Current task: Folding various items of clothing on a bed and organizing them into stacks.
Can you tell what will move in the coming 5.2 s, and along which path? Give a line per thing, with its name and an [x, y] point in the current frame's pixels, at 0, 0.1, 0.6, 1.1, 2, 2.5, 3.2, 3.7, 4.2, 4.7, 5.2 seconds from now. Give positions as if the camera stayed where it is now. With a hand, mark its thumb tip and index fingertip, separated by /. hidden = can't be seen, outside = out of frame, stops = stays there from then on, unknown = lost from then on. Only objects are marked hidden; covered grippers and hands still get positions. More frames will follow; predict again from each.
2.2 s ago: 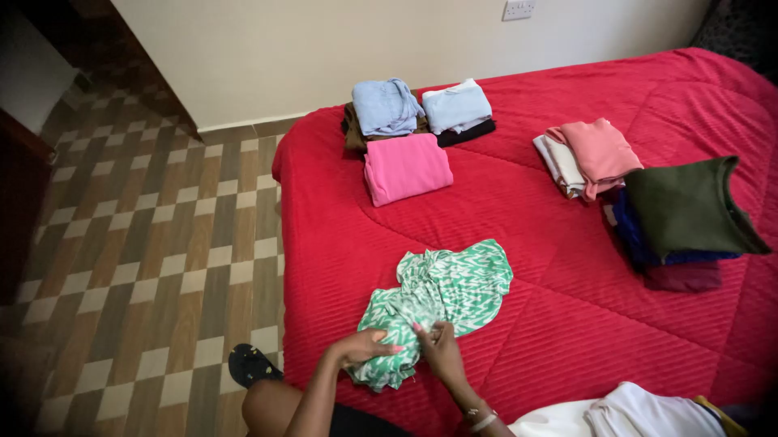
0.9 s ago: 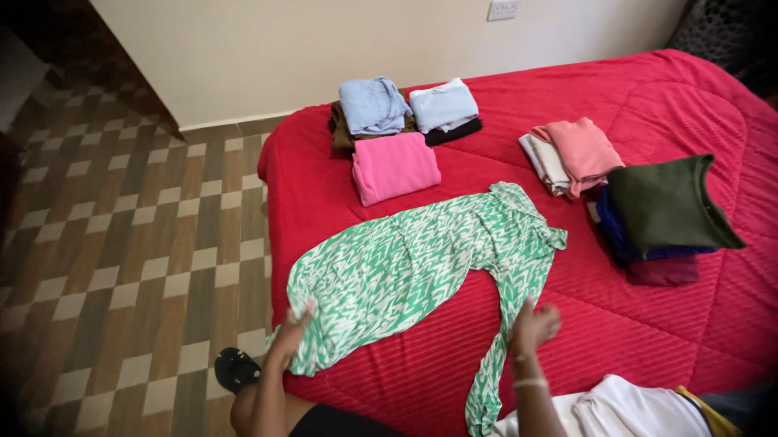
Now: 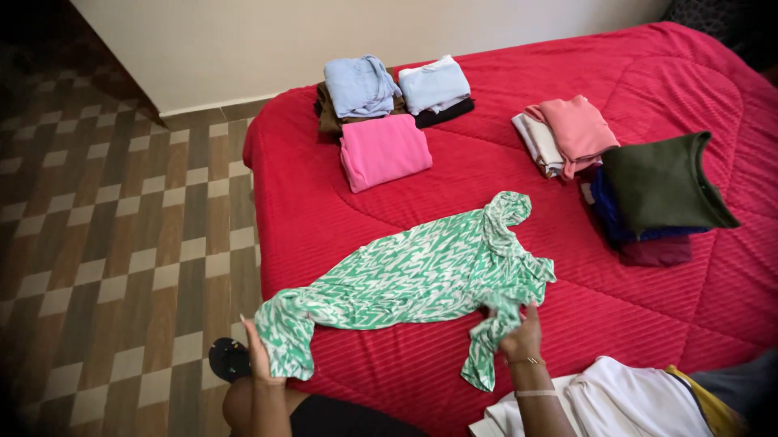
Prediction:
green and white patterned dress: [419, 273] [418, 273] [409, 195] [386, 165] [400, 292] [364, 306] [368, 298] [374, 297] [343, 305] [345, 278] [428, 319]
left hand: [244, 317]/[281, 298] [245, 307]/[275, 288] [145, 248]/[161, 223] [157, 252]/[178, 225] [363, 347]/[367, 337] [294, 312]/[321, 299] [354, 325]/[338, 305] [342, 305]/[358, 296] [268, 271]/[292, 260] [195, 315]/[221, 261] [240, 293]/[239, 265]
right hand: [534, 300]/[510, 294] [530, 280]/[495, 281] [660, 139]/[617, 106] [703, 133]/[689, 93] [459, 293]/[456, 299] [355, 406]/[344, 364] [398, 355]/[376, 340] [360, 388]/[377, 360] [417, 353]/[433, 350] [514, 282]/[508, 282] [595, 168]/[603, 153]

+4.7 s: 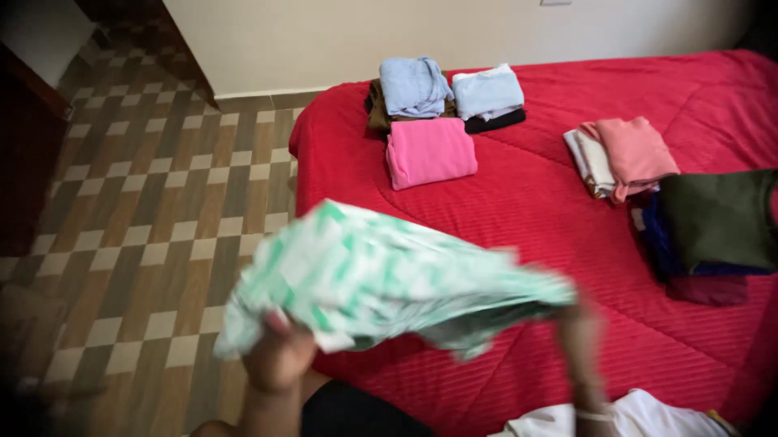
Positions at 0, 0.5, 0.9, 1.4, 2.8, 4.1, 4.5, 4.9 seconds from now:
green and white patterned dress: [389, 277] [466, 329] [424, 255] [437, 254] [473, 183] [471, 291] [476, 293] [474, 297]
left hand: [264, 293]/[287, 245] [297, 278]/[294, 251] [310, 299]/[301, 304] [352, 304]/[350, 304] [277, 237]/[273, 217] [310, 346]/[312, 341] [296, 358]/[297, 361] [281, 372]/[284, 371]
right hand: [553, 303]/[546, 303] [652, 196]/[663, 182] [556, 265]/[571, 265] [576, 280]/[575, 284] [718, 220]/[700, 196] [645, 337]/[647, 332] [671, 348]/[667, 345] [682, 352]/[683, 353]

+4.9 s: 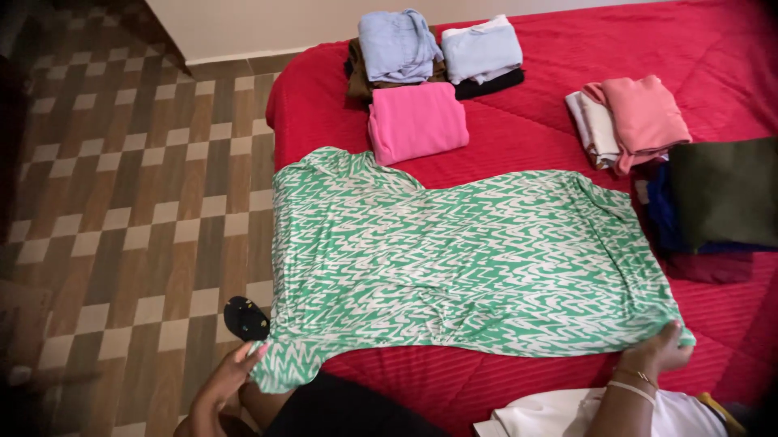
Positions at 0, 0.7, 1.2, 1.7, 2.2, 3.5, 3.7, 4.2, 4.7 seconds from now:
green and white patterned dress: [464, 267] [465, 271] [463, 269] [452, 238] [462, 239] [443, 214] [447, 212] [428, 248] [440, 255]
left hand: [266, 347]/[271, 344] [232, 373]/[239, 373] [223, 352]/[234, 347] [233, 231]/[253, 227] [274, 291]/[271, 281] [280, 248]/[282, 253] [272, 239]/[273, 242] [262, 296]/[271, 310] [298, 303]/[310, 315]
right hand: [679, 320]/[679, 321] [720, 341]/[712, 332] [719, 329]/[712, 333] [669, 235]/[659, 238] [464, 290]/[463, 285] [406, 241]/[410, 230] [401, 238]/[409, 225] [562, 279]/[568, 279] [666, 280]/[657, 270]

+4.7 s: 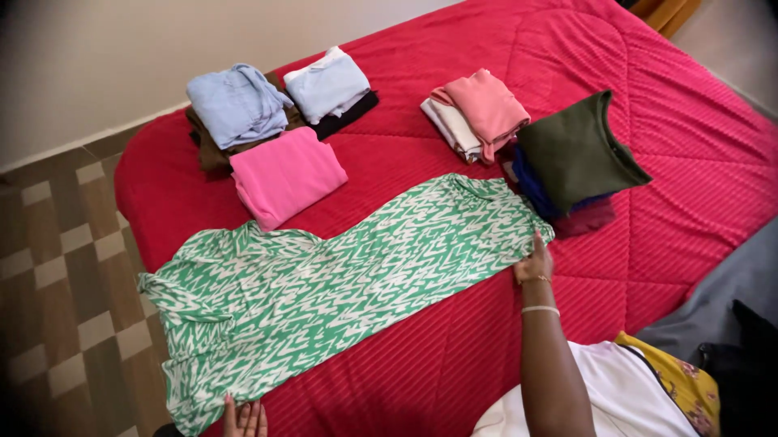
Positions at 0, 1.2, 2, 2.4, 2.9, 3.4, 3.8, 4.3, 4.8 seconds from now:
green and white patterned dress: [353, 282] [341, 279] [344, 281] [343, 285] [360, 281] [358, 276] [364, 265] [357, 274] [353, 275]
left hand: [224, 390]/[243, 395] [345, 314]/[332, 300] [337, 354]/[327, 345] [314, 345]/[307, 337] [251, 391]/[251, 385] [211, 405]/[217, 411] [244, 343]/[240, 333] [264, 329]/[257, 343] [294, 333]/[288, 339]
right hand: [540, 232]/[532, 225] [396, 257]/[385, 243] [563, 252]/[572, 244] [518, 214]/[528, 208] [534, 236]/[534, 248] [540, 221]/[546, 232] [430, 240]/[424, 224] [384, 253]/[386, 247] [426, 260]/[433, 254]

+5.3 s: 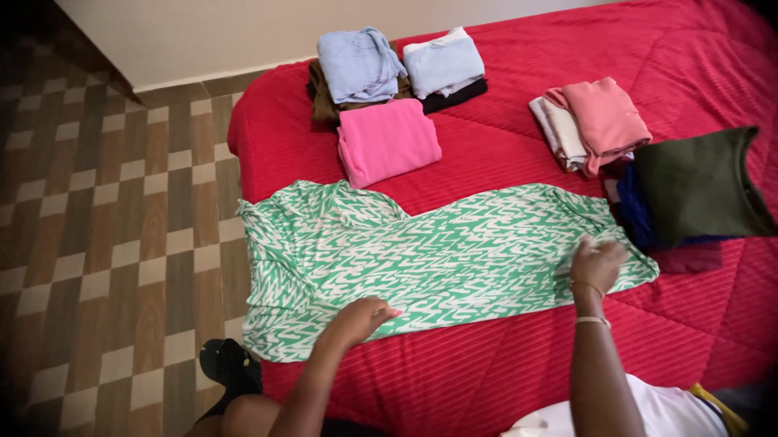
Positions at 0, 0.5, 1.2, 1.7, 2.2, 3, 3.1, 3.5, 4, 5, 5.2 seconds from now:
green and white patterned dress: [432, 267] [439, 265] [430, 270] [431, 272] [439, 261] [432, 267] [432, 265] [430, 263] [441, 265] [449, 266] [450, 262]
left hand: [400, 314]/[384, 320] [399, 302]/[386, 311] [389, 323]/[377, 302] [393, 331]/[409, 310] [370, 323]/[365, 304] [328, 301]/[315, 311] [312, 299]/[312, 303] [247, 296]/[292, 285] [261, 297]/[283, 289] [256, 319]/[265, 313] [254, 314]/[262, 314]
right hand: [572, 237]/[586, 249] [621, 239]/[611, 244] [651, 293]/[655, 300] [651, 269]/[639, 281] [561, 256]/[561, 258] [262, 202]/[264, 198] [270, 189]/[268, 190] [299, 207]/[276, 198] [397, 299]/[401, 284] [436, 298]/[433, 284] [440, 296]/[445, 272]

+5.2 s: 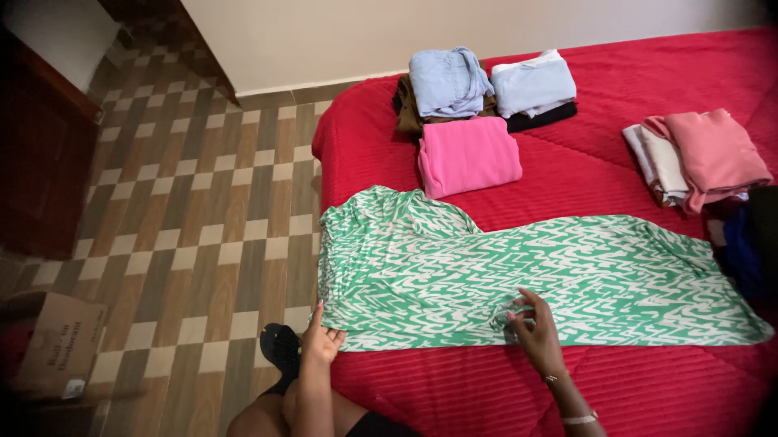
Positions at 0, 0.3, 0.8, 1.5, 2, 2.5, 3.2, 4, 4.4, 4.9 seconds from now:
green and white patterned dress: [520, 282] [510, 280] [504, 275] [506, 277] [505, 280] [506, 278] [509, 277] [499, 286] [505, 302] [509, 289]
left hand: [320, 305]/[326, 306] [319, 312]/[318, 316] [376, 277]/[368, 270] [389, 287]/[380, 282] [386, 279]/[377, 279] [377, 281]/[369, 271] [307, 330]/[303, 321] [399, 214]/[384, 197] [403, 210]/[392, 200] [316, 201]/[334, 194]
right hand: [508, 314]/[516, 291] [498, 321]/[507, 300] [541, 345]/[542, 340] [532, 321]/[526, 322] [506, 306]/[517, 306] [514, 300]/[528, 288] [471, 314]/[473, 286] [692, 235]/[647, 230] [668, 236]/[647, 234] [684, 224]/[656, 232]

